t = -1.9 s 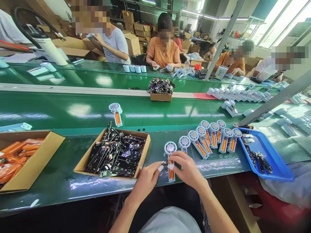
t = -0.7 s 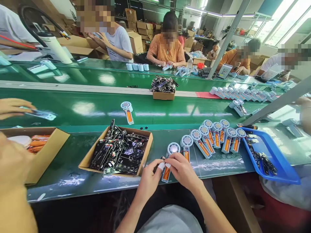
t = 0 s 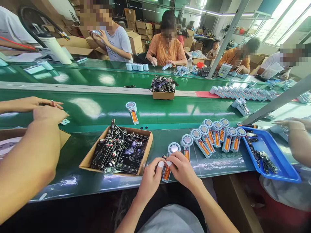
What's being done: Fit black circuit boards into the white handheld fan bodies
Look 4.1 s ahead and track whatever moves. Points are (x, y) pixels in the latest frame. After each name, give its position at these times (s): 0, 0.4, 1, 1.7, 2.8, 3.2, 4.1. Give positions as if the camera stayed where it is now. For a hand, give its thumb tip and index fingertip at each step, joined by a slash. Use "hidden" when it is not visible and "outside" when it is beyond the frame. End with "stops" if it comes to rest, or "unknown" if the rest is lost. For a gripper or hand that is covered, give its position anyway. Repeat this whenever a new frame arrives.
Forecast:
left hand: (163, 162)/(167, 164) (164, 160)/(166, 162) (164, 162)/(166, 159) (165, 164)/(166, 158) (162, 165)/(166, 158) (162, 165)/(165, 158) (158, 170)/(168, 161)
right hand: (169, 161)/(164, 162) (170, 161)/(163, 163) (171, 162)/(167, 163) (171, 160)/(166, 162) (171, 159)/(166, 160) (176, 159)/(168, 156) (176, 161)/(172, 162)

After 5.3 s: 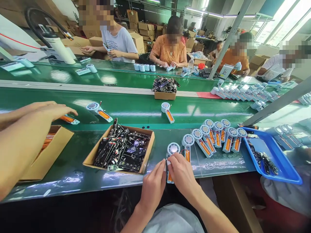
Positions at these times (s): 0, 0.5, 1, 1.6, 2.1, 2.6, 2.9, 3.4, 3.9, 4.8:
white fan body with orange battery: (172, 161) (174, 161) (174, 161) (169, 162) (168, 165) (172, 165) (171, 162) (169, 160) (168, 156) (164, 146)
black circuit board: (163, 164) (166, 163) (183, 174) (182, 164) (175, 176) (178, 175) (174, 171) (174, 168) (169, 162) (159, 151)
left hand: (162, 170)/(168, 161) (161, 166)/(170, 161) (170, 163)/(170, 160) (171, 161)/(170, 158) (168, 163)/(169, 163) (176, 169)/(172, 160) (171, 162)/(169, 157) (169, 161)/(167, 155) (166, 158)/(170, 154) (137, 144)/(137, 141)
right hand: (171, 163)/(166, 165) (172, 160)/(164, 161) (175, 161)/(175, 161) (179, 160)/(179, 155) (171, 181)/(172, 188) (177, 166)/(179, 179) (173, 173)/(173, 170) (177, 174)/(173, 160) (173, 171)/(168, 155) (192, 155)/(184, 154)

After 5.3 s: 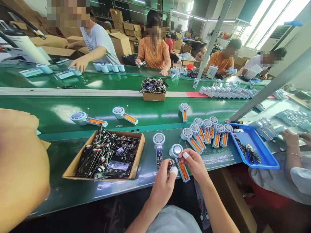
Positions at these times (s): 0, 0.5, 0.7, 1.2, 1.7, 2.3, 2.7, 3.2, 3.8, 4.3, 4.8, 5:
white fan body with orange battery: (179, 162) (176, 163) (177, 160) (176, 160) (178, 161) (179, 160) (178, 160) (179, 159) (174, 160) stops
black circuit board: (170, 167) (170, 168) (164, 167) (160, 167) (160, 165) (165, 164) (166, 165) (168, 163) (165, 164) (166, 162) (165, 164) (164, 165)
left hand: (171, 168)/(173, 163) (174, 165)/(177, 166) (169, 165)/(171, 163) (166, 164)/(167, 163) (170, 164)/(169, 167) (165, 166)/(167, 173) (162, 169)/(167, 173) (165, 166)/(169, 169) (167, 166)/(170, 170) (167, 163)/(168, 171) (170, 165)/(172, 166) (170, 165)/(170, 171)
right hand: (184, 152)/(182, 155) (182, 158)/(180, 155) (179, 170)/(172, 160) (175, 165)/(168, 165) (175, 165)/(168, 165) (174, 164)/(169, 166) (174, 163)/(169, 166) (176, 162)/(170, 159) (174, 166)/(166, 166) (175, 167)/(166, 165) (176, 165)/(169, 165) (175, 166)/(168, 168)

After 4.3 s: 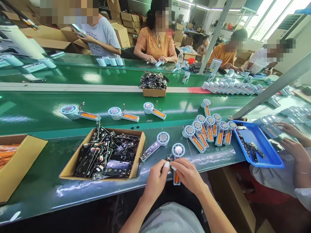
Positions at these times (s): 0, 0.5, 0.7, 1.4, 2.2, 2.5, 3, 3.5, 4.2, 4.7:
black circuit board: (167, 161) (165, 163) (165, 164) (163, 167) (163, 166) (162, 166) (162, 167) (160, 164) stops
left hand: (168, 162)/(169, 170) (171, 164)/(173, 165) (171, 164)/(171, 170) (165, 167)/(169, 160) (165, 165)/(169, 159) (166, 165)/(169, 160) (165, 166)/(170, 160) (163, 165)/(167, 155) (160, 170)/(170, 161) (162, 165)/(165, 158)
right hand: (176, 166)/(167, 164) (177, 164)/(170, 164) (176, 165)/(169, 168) (174, 161)/(171, 164) (174, 159)/(170, 163) (174, 159)/(171, 164) (175, 159)/(170, 162) (182, 161)/(175, 156) (176, 159)/(173, 159) (174, 160)/(169, 158)

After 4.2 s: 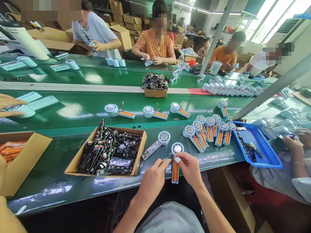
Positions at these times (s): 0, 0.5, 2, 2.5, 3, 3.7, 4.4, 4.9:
white fan body with orange battery: (176, 162) (176, 161) (174, 161) (175, 161) (174, 161) (171, 160) (173, 161) (172, 157)
black circuit board: (163, 162) (163, 162) (165, 160) (182, 175) (187, 171) (179, 172) (179, 172) (177, 164)
left hand: (161, 168)/(171, 160) (163, 163)/(166, 156) (162, 166)/(172, 159) (166, 163)/(173, 159) (176, 162)/(178, 157) (171, 160)/(173, 162) (174, 163)/(176, 157) (173, 159)/(172, 151)
right hand: (177, 158)/(174, 157) (175, 158)/(170, 157) (173, 159)/(167, 160) (175, 159)/(174, 160) (181, 163)/(181, 160) (180, 174)/(181, 175) (178, 160)/(179, 176) (179, 166)/(177, 153)

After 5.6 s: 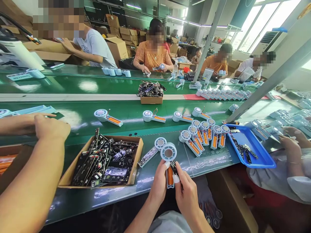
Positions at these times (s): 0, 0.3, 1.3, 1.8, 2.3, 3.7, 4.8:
white fan body with orange battery: (152, 151) (152, 151) (157, 148) (164, 116) hidden (183, 107) (183, 107)
black circuit board: (148, 157) (148, 157) (156, 152) (167, 121) hidden (185, 109) (185, 109)
white fan body with orange battery: (169, 164) (168, 161) (169, 147) (170, 115) hidden (190, 106) (190, 106)
black circuit board: (175, 172) (171, 166) (169, 151) (172, 119) hidden (191, 109) (191, 109)
white fan body with orange battery: (154, 117) (154, 117) (154, 117) (154, 117) (154, 117) (168, 145) (174, 150)
white fan body with orange battery: (108, 118) (108, 118) (108, 118) (108, 118) (108, 118) (161, 152) (165, 158)
left hand: (168, 162)/(172, 159) (168, 162)/(167, 155) (155, 153)/(162, 156) (151, 156)/(156, 153) (153, 155)/(158, 155) (151, 160)/(158, 159) (123, 146)/(128, 142)
right hand: (178, 177)/(175, 161) (175, 173)/(171, 156) (164, 158)/(165, 151) (169, 125)/(172, 122) unknown

